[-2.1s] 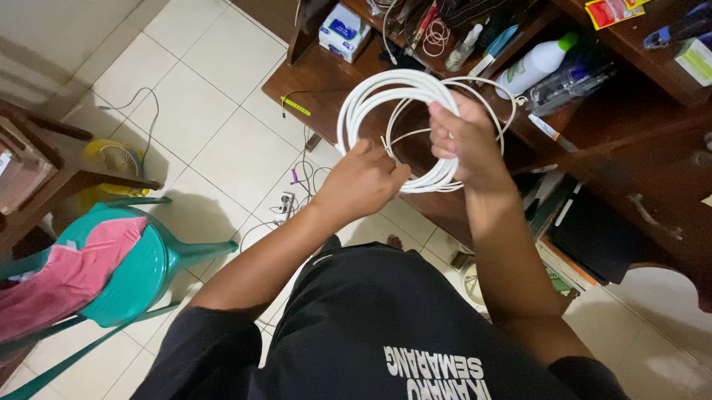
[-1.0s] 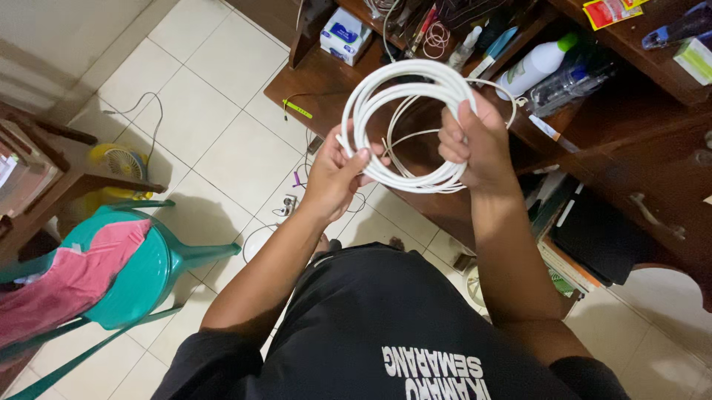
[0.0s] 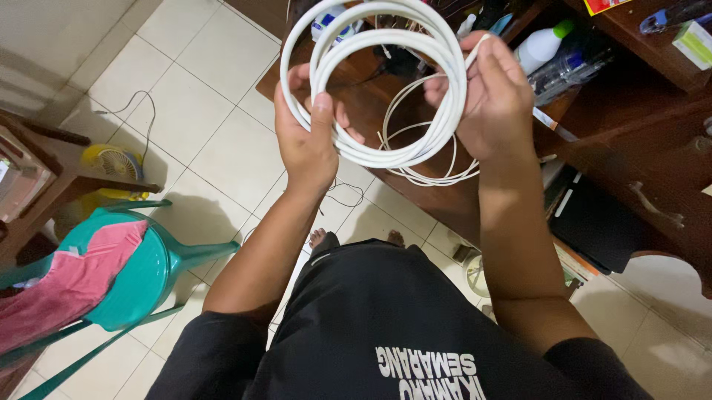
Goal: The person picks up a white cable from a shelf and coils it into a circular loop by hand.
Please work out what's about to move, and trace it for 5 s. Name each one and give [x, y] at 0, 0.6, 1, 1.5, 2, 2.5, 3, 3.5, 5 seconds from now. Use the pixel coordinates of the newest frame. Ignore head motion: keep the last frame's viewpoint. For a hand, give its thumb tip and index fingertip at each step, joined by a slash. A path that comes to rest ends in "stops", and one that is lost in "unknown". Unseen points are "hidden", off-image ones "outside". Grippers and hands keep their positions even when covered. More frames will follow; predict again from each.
thick white coiled cable: [376, 82] [398, 82] [403, 87] [433, 85] [438, 76] [438, 81] [397, 106] [409, 99] [388, 113]
left hand: [324, 92]/[313, 70] [348, 94]/[356, 79] [327, 122]/[343, 131] [350, 142]/[353, 135] [375, 148]/[373, 129] [368, 143]/[366, 127] [358, 143]/[347, 114] [355, 141]/[333, 112] [332, 115]/[362, 113]
right hand: [492, 40]/[457, 46] [465, 49]/[437, 57] [478, 54]/[449, 55] [529, 54]/[495, 52] [538, 74]/[501, 61] [534, 90]/[502, 69] [479, 83]/[450, 81] [478, 89]/[459, 80] [467, 93]/[442, 84]

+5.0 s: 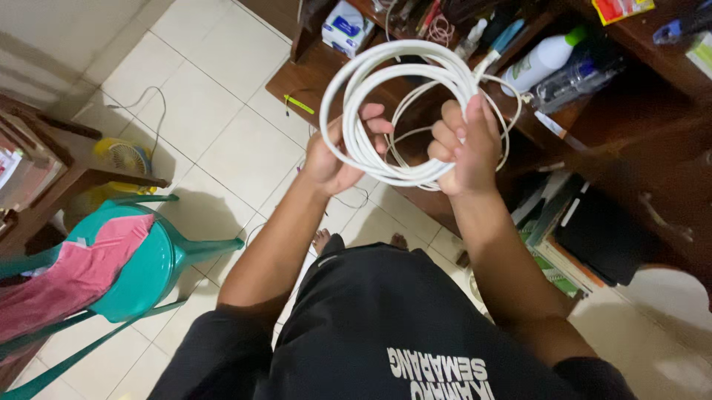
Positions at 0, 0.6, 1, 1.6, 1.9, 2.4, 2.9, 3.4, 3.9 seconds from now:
thick white coiled cable: [402, 112] [482, 116] [525, 121] [399, 98] [378, 98] [397, 113] [423, 105] [432, 73] [449, 94]
left hand: [346, 113]/[376, 112] [389, 133]/[412, 135] [426, 171]/[438, 153] [358, 107]/[347, 104] [349, 108]/[338, 114] [365, 151]/[367, 136] [403, 91]/[399, 83] [344, 26]/[368, 80] [420, 89]/[434, 112]
right hand: [483, 95]/[458, 85] [560, 95]/[525, 103] [557, 89]/[536, 124] [504, 76]/[473, 75] [471, 84]/[445, 78] [453, 101]/[447, 76] [457, 83]/[461, 62] [513, 34]/[481, 53] [513, 37]/[493, 67]

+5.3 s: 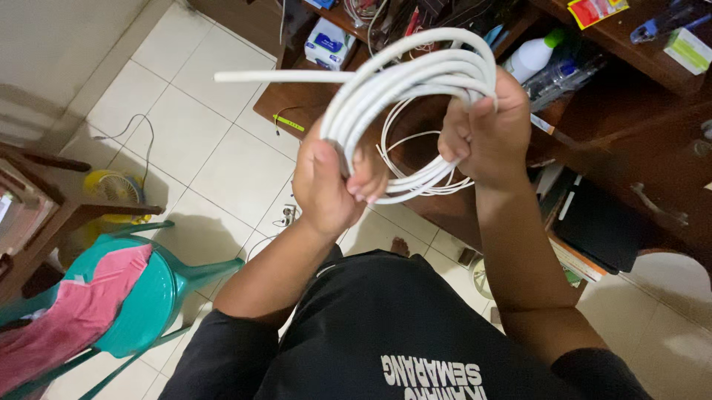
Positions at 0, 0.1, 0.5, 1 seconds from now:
thick white coiled cable: [408, 111] [408, 108] [386, 96] [320, 160]
left hand: [309, 139]/[358, 145] [312, 136]/[362, 140] [348, 130]/[304, 84] [293, 145]/[290, 136]
right hand: [489, 100]/[448, 81] [489, 95]/[449, 74] [410, 85]/[413, 55] [337, 130]/[315, 105]

